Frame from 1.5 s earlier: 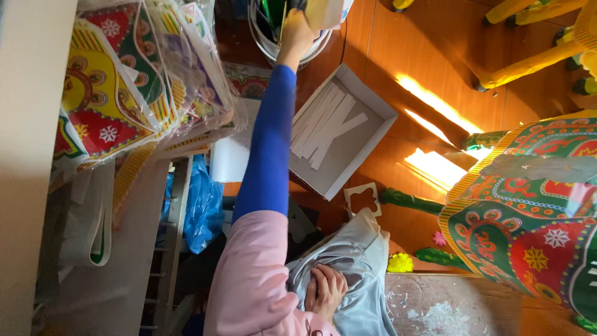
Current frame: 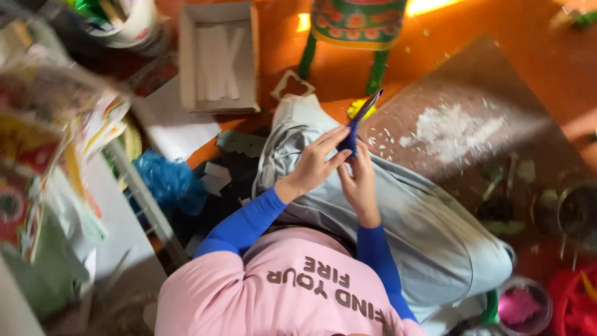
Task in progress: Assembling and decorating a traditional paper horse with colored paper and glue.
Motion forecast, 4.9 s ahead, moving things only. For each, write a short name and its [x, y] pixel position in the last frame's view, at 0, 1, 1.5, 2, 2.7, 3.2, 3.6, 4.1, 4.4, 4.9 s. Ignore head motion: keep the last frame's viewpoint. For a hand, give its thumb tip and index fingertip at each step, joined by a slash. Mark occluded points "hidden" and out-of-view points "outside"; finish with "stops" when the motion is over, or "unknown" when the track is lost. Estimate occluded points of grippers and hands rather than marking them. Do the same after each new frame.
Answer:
wide blue foil strip: [357, 121] [361, 94] [358, 122] [367, 112] [368, 94] [258, 97] [69, 46] [82, 25] hidden hidden
left hand: [347, 153]/[346, 130] [278, 106]/[281, 106] [275, 97]/[278, 97] [279, 101]/[281, 97] [301, 122]/[303, 117] [234, 121]/[231, 118] [89, 58]/[83, 60] [53, 20]/[37, 21] [38, 14]/[43, 26] outside
right hand: [339, 159]/[345, 139] [419, 149]/[411, 152] [435, 153]/[430, 157] [434, 154]/[433, 153] [391, 150]/[399, 148] [274, 176]/[268, 155] [269, 182]/[262, 172] [273, 178]/[266, 169] [273, 177]/[265, 167] [278, 175]/[270, 166]

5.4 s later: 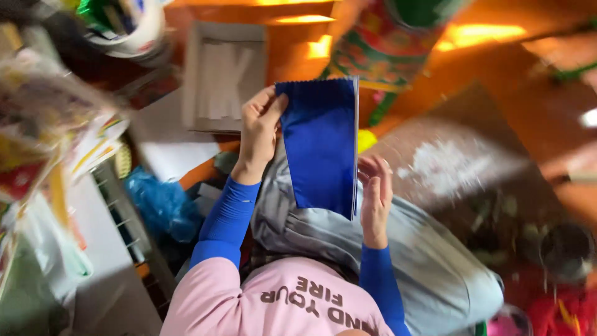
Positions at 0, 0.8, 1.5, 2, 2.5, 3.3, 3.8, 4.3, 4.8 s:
large blue foil sheet: [320, 145] [424, 147] [412, 153] [405, 158] [410, 157] [391, 166] [377, 187] [370, 135] [377, 133]
left hand: [281, 95]/[289, 88] [411, 178]/[415, 164] [363, 132]/[363, 135] [349, 124]/[350, 128] [352, 128]/[354, 130] [397, 167]/[398, 142] [384, 180]/[402, 139] [378, 222]/[387, 204] [397, 170]/[399, 172]
right hand: [371, 176]/[374, 155] [393, 193]/[417, 171] [436, 196]/[446, 184] [451, 194]/[456, 184] [451, 195]/[460, 186] [404, 189]/[410, 177] [417, 193]/[414, 180] [422, 189]/[416, 179] [469, 205]/[464, 204]

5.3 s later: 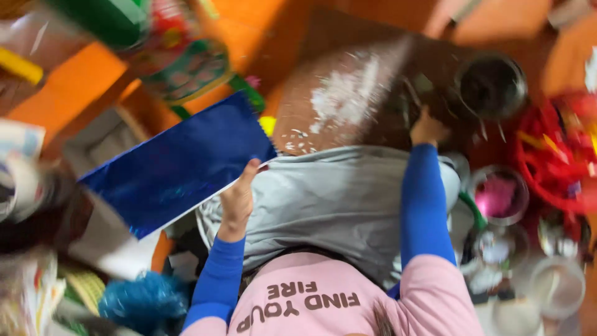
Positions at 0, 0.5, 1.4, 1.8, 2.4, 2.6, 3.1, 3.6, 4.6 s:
large blue foil sheet: [182, 166] [143, 191] [143, 197] [175, 191] [180, 186] [176, 187] [202, 181] [207, 173] [235, 163]
black-handled scissors: [416, 103] [414, 80] [317, 162] [269, 201] [275, 200] [273, 194] [278, 191] [280, 186] [295, 166]
left hand: [252, 163]/[249, 161] [220, 171]/[222, 165] [224, 173]/[227, 170] [249, 184]/[249, 175] [254, 182]/[252, 174] [250, 179]/[251, 172] [266, 185]/[266, 184] [261, 179]/[262, 178] [278, 176]/[278, 178]
right hand: [419, 121]/[425, 103] [412, 103]/[424, 81] [322, 191]/[310, 156] [266, 240]/[262, 192] [272, 236]/[266, 193] [269, 229]/[268, 197] [271, 219]/[267, 191] [273, 208]/[269, 187] [284, 185]/[284, 170]

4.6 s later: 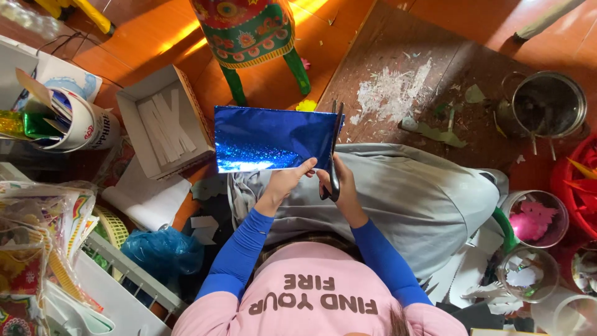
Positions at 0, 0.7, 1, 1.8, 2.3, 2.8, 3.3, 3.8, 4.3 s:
large blue foil sheet: [275, 139] [269, 123] [203, 141] [154, 187] [160, 195] [155, 187] stops
black-handled scissors: [333, 154] [339, 142] [403, 86] [419, 103] [447, 113] stops
thin blue zigzag strip with white back: hidden hidden [348, 142] [348, 142] [341, 133] [325, 147] [314, 146] [354, 133] [354, 135]
left hand: [313, 161]/[312, 163] [295, 154]/[295, 161] [230, 159]/[227, 154] [156, 208]/[148, 203] [159, 172]/[140, 159] [321, 135]/[326, 134] [311, 147]/[312, 144] [309, 145]/[310, 148] [309, 142]/[311, 144]
right hand: [317, 171]/[320, 156] [332, 157]/[333, 151] [388, 111]/[406, 89] [398, 111]/[401, 104] [339, 135]/[346, 133] [332, 139]/[329, 142] [368, 118]/[369, 107] [401, 114]/[400, 113] [402, 113]/[399, 116]

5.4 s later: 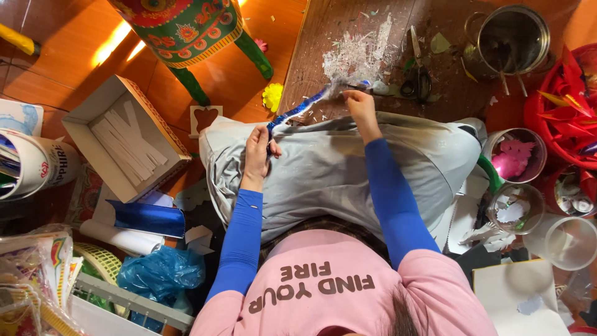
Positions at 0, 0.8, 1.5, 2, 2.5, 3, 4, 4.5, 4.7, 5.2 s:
thin blue zigzag strip with white back: [308, 104] [268, 102] [272, 122] [298, 120] [364, 81] [370, 80] [384, 71] [378, 65] [377, 66] [372, 63]
thin blue strip with white back: hidden hidden hidden [523, 105] [555, 296] stops
wooden glue stick: [504, 79] [504, 79] [504, 79] [504, 79] [504, 79] [504, 79] [504, 79] [578, 50] [554, 51] [531, 42]
left hand: [264, 129]/[271, 132] [244, 131]/[248, 132] [267, 135]/[273, 143] [260, 132]/[263, 123] [352, 117]/[370, 105] [327, 111]/[336, 106] [327, 110]/[331, 107] [331, 100]/[321, 95] [326, 100]/[317, 95] [314, 97]/[312, 98]
right hand: [347, 96]/[343, 90] [324, 94]/[326, 80] [272, 149]/[256, 113] [513, 141]/[546, 120] [470, 189]/[480, 166] [431, 36]/[465, 6] [457, 61]/[455, 41] [556, 89]/[560, 79] [520, 85]/[536, 73] [517, 72]/[506, 68]

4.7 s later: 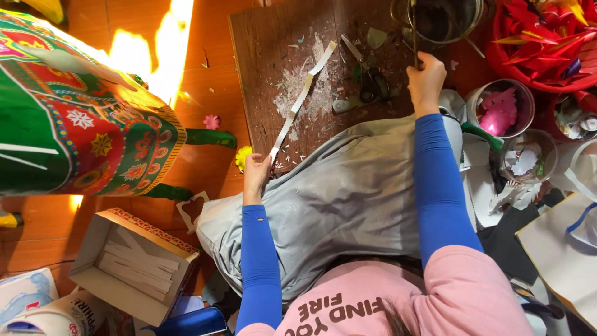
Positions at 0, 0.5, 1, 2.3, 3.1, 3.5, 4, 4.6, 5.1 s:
thin blue zigzag strip with white back: [301, 98] [295, 99] [289, 108] [284, 116] [291, 113] [289, 115] [288, 115] [290, 108] [299, 94]
wooden glue stick: [414, 35] [390, 41] [286, 145] [331, 84] [355, 55] [301, 155] [302, 177] [373, 89] [458, 31]
left hand: [270, 156]/[262, 155] [261, 158]/[260, 157] [261, 162]/[260, 163] [246, 174]/[244, 172] [250, 169]/[252, 166] [276, 157]/[275, 154] [278, 155]/[276, 153] [278, 155]/[276, 151] [277, 152]/[280, 145]
right hand: [414, 65]/[420, 49] [403, 58]/[393, 58] [318, 145]/[311, 140] [354, 96]/[349, 88] [367, 84]/[363, 70] [341, 167]/[330, 157] [342, 191]/[329, 181] [420, 118]/[410, 108] [343, 39]/[336, 34]

